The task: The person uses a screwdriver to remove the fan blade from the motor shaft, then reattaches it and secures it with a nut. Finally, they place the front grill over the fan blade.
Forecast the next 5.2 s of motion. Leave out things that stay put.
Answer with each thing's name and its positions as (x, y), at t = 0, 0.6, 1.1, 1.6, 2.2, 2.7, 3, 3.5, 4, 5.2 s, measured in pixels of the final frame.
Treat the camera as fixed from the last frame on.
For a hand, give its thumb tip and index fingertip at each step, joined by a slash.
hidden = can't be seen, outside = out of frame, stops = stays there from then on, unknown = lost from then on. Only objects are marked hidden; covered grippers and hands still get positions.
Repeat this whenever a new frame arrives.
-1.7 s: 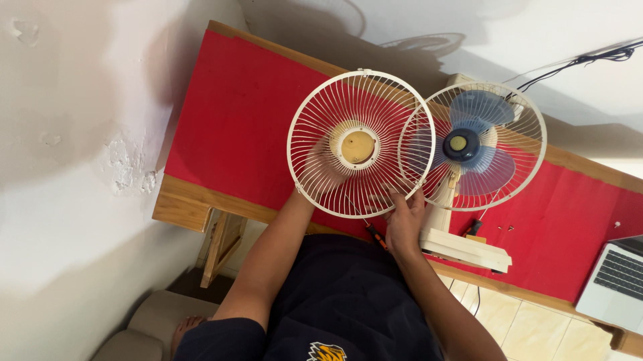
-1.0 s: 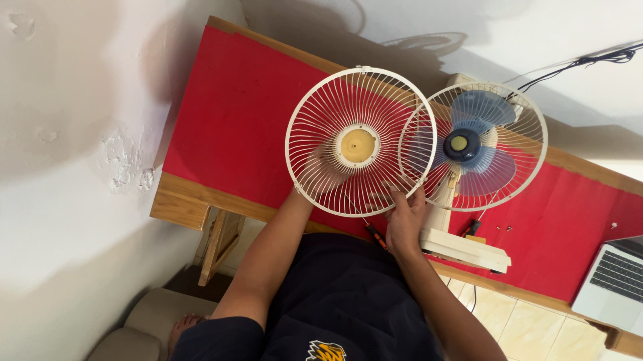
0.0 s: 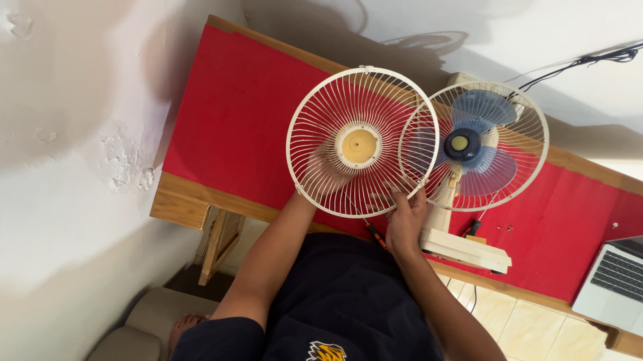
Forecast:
left hand: (338, 135)/(363, 129) (332, 132)/(358, 129) (321, 130)/(356, 129) (312, 128)/(351, 125) (314, 127)/(354, 125) (310, 128)/(352, 126) (307, 127)/(349, 125) (305, 126)/(347, 123) (306, 126)/(346, 122) (310, 121)/(355, 119)

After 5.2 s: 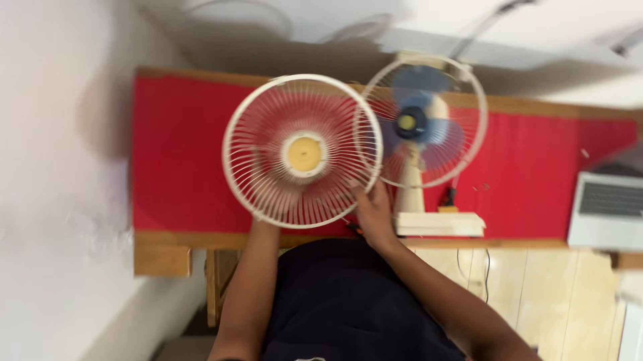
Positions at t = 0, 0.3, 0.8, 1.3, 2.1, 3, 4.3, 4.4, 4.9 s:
white front fan grill: (303, 151) (300, 152) (290, 151) (303, 148) (313, 148) (327, 155) (317, 157) (316, 157) (309, 149)
small metal screw: (475, 189) (475, 189) (475, 189) (478, 189) (332, 164) (336, 165) (335, 167) (336, 168) (330, 160)
left hand: (254, 139)/(299, 124) (257, 138)/(301, 125) (251, 145)/(294, 131) (252, 141)/(297, 127) (254, 145)/(301, 130) (266, 147)/(313, 137) (268, 144)/(316, 133) (267, 143)/(316, 132) (256, 139)/(305, 123)
right hand: (353, 181)/(354, 170) (352, 202)/(367, 179) (497, 192)/(504, 187) (482, 186)/(485, 189) (331, 169)/(336, 152) (335, 166)/(338, 151) (340, 178)/(337, 169) (349, 184)/(351, 174) (442, 188)/(455, 195)

